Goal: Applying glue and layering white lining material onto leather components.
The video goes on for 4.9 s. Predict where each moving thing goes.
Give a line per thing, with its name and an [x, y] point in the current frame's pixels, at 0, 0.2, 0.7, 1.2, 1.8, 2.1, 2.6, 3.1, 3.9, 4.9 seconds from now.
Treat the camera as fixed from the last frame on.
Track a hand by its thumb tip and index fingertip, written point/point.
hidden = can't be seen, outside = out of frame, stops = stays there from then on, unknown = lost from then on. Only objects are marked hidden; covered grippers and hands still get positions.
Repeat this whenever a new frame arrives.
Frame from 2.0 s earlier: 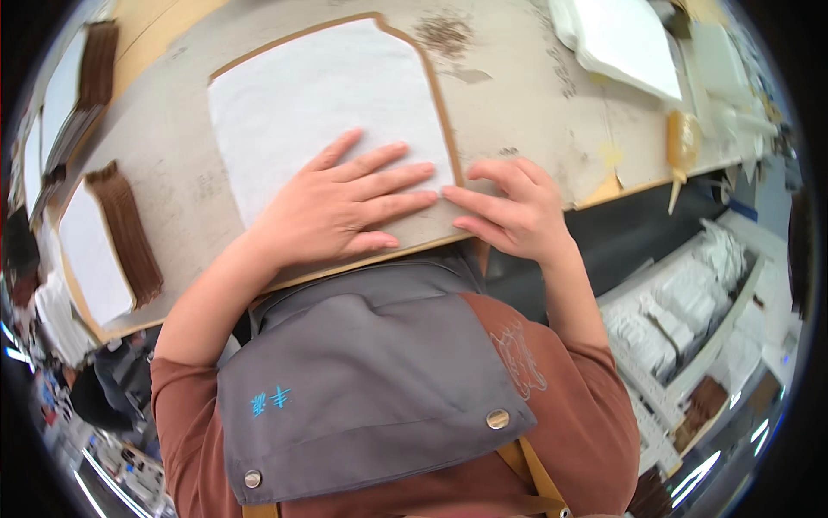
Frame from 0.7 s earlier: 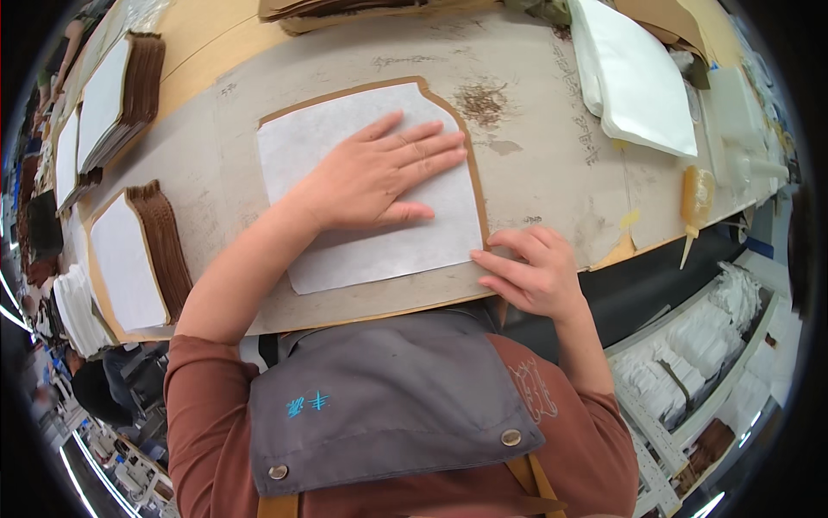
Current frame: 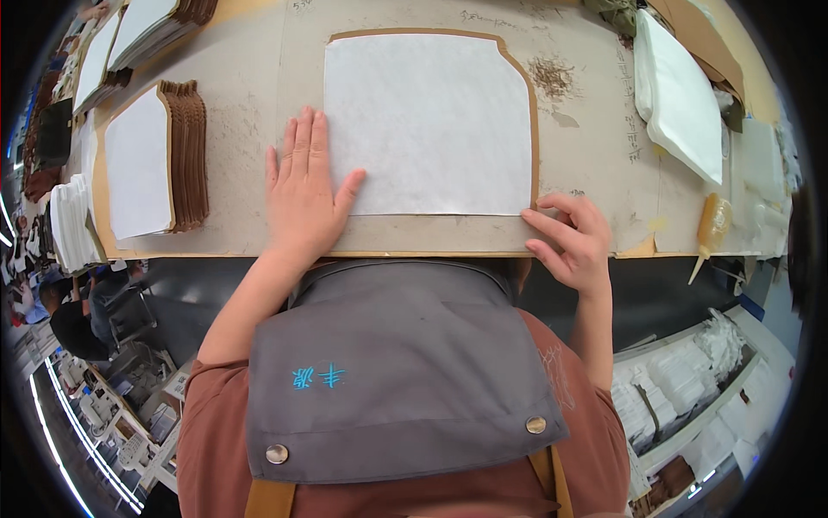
brown leather panel with white lining: [431, 123] [431, 123] [431, 123] [431, 123] [429, 123] [424, 114] [428, 115] [307, 123] [145, 171] [143, 169]
left hand: [358, 173]/[325, 114] [380, 237]/[398, 183] [357, 157]/[365, 101] [341, 63]/[329, 44] [331, 76]/[345, 71] [287, 87]/[317, 71] [313, 73]/[334, 86] [222, 158]/[211, 133] [117, 175]/[116, 164] [110, 154]/[102, 140]
right hand: [530, 240]/[533, 213] [516, 244]/[530, 192] [515, 228]/[546, 163] [538, 202]/[562, 157] [547, 194]/[566, 155] [542, 135]/[560, 87] [532, 106]/[531, 77] [436, 105]/[432, 95] [179, 144]/[180, 138] [183, 160]/[181, 154]

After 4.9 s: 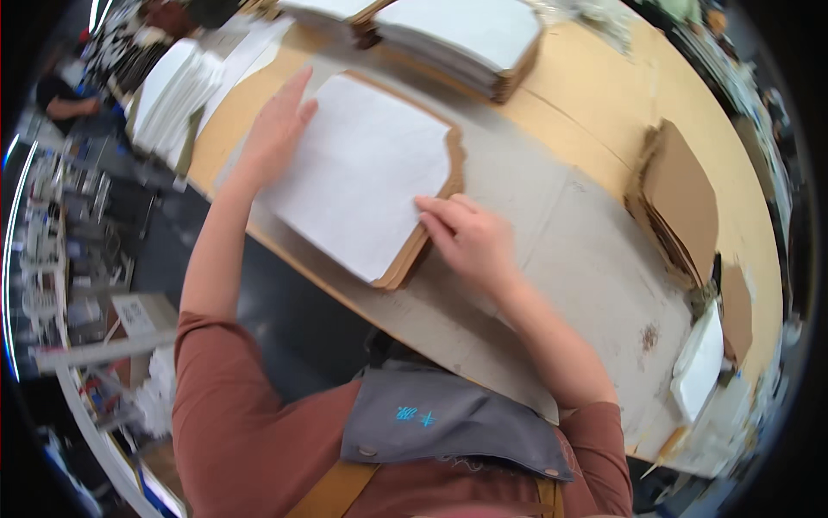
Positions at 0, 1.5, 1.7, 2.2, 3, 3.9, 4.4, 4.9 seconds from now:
plain brown leather panel: [686, 197] [686, 197] [686, 197] [684, 192] [695, 206] [589, 327] stops
amber glue squeeze bottle: [673, 444] [673, 444] [673, 444] [673, 444] [673, 444] [668, 443] [684, 412] [662, 375]
left hand: [313, 102]/[305, 73] [461, 294]/[486, 293] [473, 302]/[498, 300] [474, 297]/[495, 293] [477, 295]/[496, 290] [514, 326]/[542, 329] [515, 329]/[537, 333] [531, 303]/[555, 295]
right hand: [423, 221]/[419, 209] [675, 239]/[683, 237] [676, 240]/[684, 228] [678, 243]/[680, 233] [693, 266]/[697, 265] [677, 427]/[686, 441] [689, 426]/[692, 394] [663, 385]/[671, 346]

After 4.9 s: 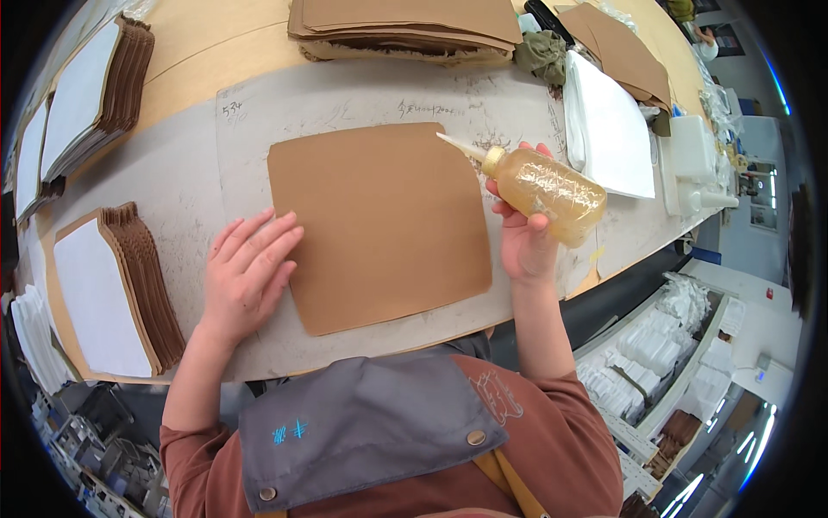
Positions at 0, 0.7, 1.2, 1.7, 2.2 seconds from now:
amber glue squeeze bottle: [549, 193] [531, 188] [523, 186] [473, 176] [378, 189]
right hand: [541, 223]/[536, 147] [513, 200]/[522, 147] [504, 201]/[513, 147] [441, 198]/[466, 126] [338, 231]/[350, 134]

